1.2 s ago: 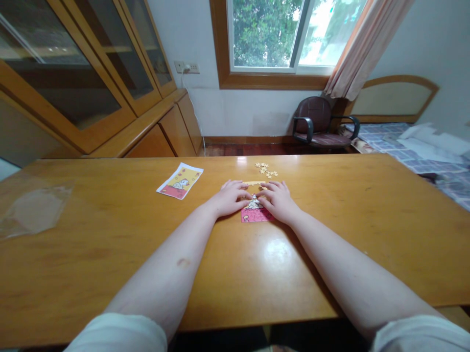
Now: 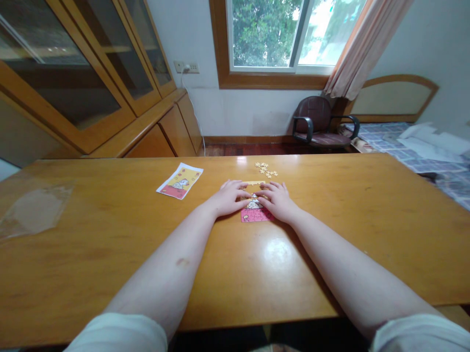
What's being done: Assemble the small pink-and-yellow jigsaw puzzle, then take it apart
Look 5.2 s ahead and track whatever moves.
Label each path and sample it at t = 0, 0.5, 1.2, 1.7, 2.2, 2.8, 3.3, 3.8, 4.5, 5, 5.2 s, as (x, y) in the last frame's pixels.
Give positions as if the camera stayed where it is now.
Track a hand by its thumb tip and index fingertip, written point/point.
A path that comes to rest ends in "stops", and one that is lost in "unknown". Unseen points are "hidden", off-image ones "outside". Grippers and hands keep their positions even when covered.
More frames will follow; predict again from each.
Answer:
small white-and-yellow puzzle piece: hidden hidden hidden hidden hidden hidden (226, 188) (225, 188) (227, 188) (239, 181) (244, 182)
left hand: (250, 203)/(252, 198) (250, 203)/(251, 199) (250, 210)/(252, 201) (249, 210)/(252, 201) (249, 210)/(250, 202) (249, 211)/(249, 202) (217, 184)/(224, 181) (224, 187)/(227, 187) (225, 188)/(225, 189) (237, 183)/(238, 178) (244, 186)/(245, 179)
right hand: (258, 198)/(254, 195) (259, 197)/(256, 196) (256, 193)/(255, 192) (256, 193)/(257, 194) (256, 195)/(255, 196) (255, 196)/(253, 196) (255, 196)/(253, 196) (256, 189)/(255, 191) (255, 189)/(256, 192) (253, 190)/(253, 191) (251, 192)/(251, 192)

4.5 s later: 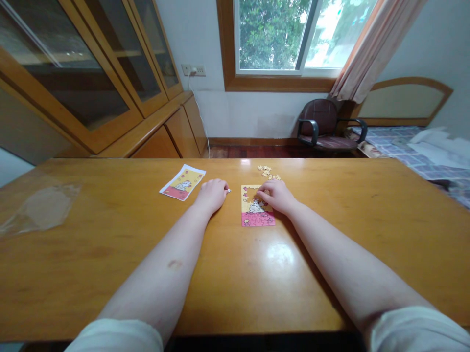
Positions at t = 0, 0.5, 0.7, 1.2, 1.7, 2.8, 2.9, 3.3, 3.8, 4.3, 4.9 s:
small white-and-yellow puzzle piece: (228, 191) (241, 185) (246, 185) (249, 191) (251, 190) (250, 192) (256, 191) (261, 199) (261, 201) (264, 196) (263, 198)
left hand: (227, 190)/(227, 192) (239, 186)/(240, 181) (245, 190)/(247, 182) (250, 193)/(246, 191) (247, 194)/(249, 190) (251, 197)/(250, 192) (249, 197)/(249, 189) (247, 207)/(248, 189) stops
right hand: (257, 193)/(258, 196) (254, 194)/(255, 194) (252, 195)/(253, 196) (251, 195)/(250, 197) (252, 195)/(253, 199) (253, 196)/(252, 194) (258, 195)/(256, 192) (263, 199)/(260, 202) (263, 202)/(260, 204) (266, 196)/(263, 201) (264, 198)/(264, 206)

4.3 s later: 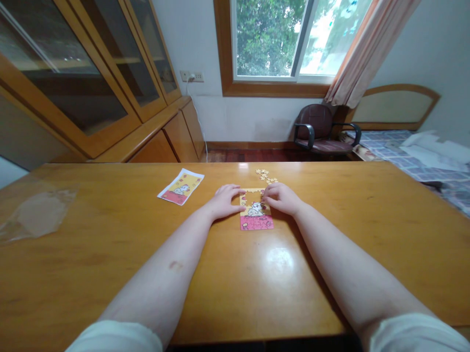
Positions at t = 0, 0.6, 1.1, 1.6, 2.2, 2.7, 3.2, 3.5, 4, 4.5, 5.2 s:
partly assembled pink-and-yellow jigsaw puzzle: (256, 209) (256, 209) (253, 211) (248, 209) (240, 202) stops
left hand: (245, 209)/(245, 192) (245, 210)/(245, 193) (245, 206)/(244, 194) (239, 199)/(239, 192) (233, 194)/(232, 188) stops
right hand: (264, 199)/(261, 204) (262, 201)/(262, 209) (259, 206)/(260, 211) (257, 214)/(254, 197) (265, 192)/(268, 185) (269, 188)/(271, 183) (265, 184)/(264, 178) (270, 179)/(267, 176) (269, 182)/(265, 181) (274, 172)/(273, 169) (273, 174)/(272, 174)

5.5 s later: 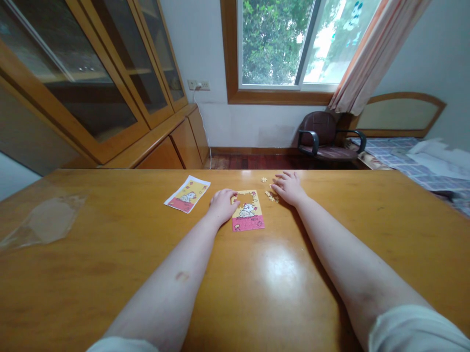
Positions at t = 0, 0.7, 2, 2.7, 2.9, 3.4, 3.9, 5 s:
left hand: (238, 201)/(237, 195) (238, 201)/(237, 195) (238, 201)/(237, 195) (238, 201)/(238, 195) (238, 201)/(238, 195) (238, 201)/(238, 195) (238, 201)/(238, 195) (248, 212)/(246, 196)
right hand: (271, 186)/(271, 187) (265, 190)/(263, 183) (275, 180)/(274, 183) (282, 187)/(286, 194) (278, 188)/(281, 191) (273, 183)/(273, 175) (277, 185)/(274, 184) (272, 194)/(274, 193)

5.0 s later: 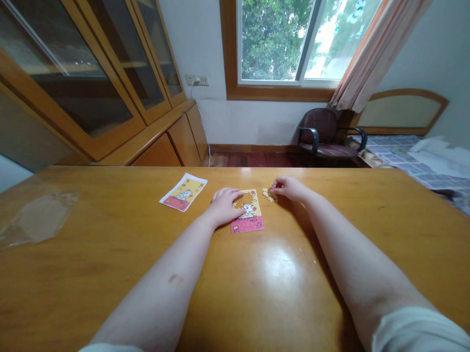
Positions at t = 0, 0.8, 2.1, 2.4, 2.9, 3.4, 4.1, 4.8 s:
small yellow puzzle piece: (270, 190) (250, 200) hidden hidden hidden hidden hidden hidden
small yellow puzzle piece: hidden hidden hidden (276, 200) (276, 198) (277, 198) (252, 201) (251, 204)
right hand: (271, 192)/(273, 191) (252, 200)/(251, 200) (266, 187)/(263, 188) (281, 192)/(279, 192) (279, 200)/(278, 198) (280, 200)/(282, 198) (255, 204)/(252, 202) (254, 205)/(252, 208)

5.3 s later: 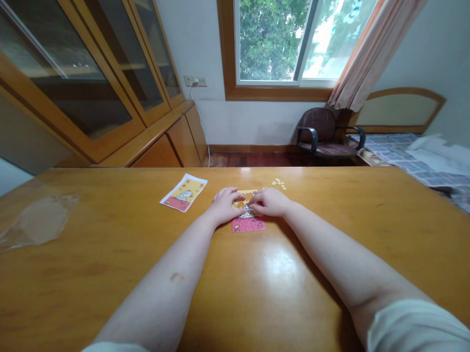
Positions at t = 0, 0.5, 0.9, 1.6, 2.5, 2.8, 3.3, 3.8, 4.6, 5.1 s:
small yellow puzzle piece: hidden hidden hidden hidden (265, 193) (265, 193) (255, 199) hidden hidden hidden
left hand: (246, 211)/(245, 199) (246, 211)/(245, 202) (246, 211)/(245, 202) (245, 212)/(244, 203) (239, 199)/(240, 197) stops
right hand: (252, 207)/(249, 207) (252, 207)/(248, 206) (250, 206)/(249, 207) (249, 203)/(253, 208) (268, 195)/(267, 193) (268, 194)/(267, 194) (256, 214)/(254, 214) (275, 188)/(271, 188) (270, 195)/(265, 196) (269, 194)/(267, 195)

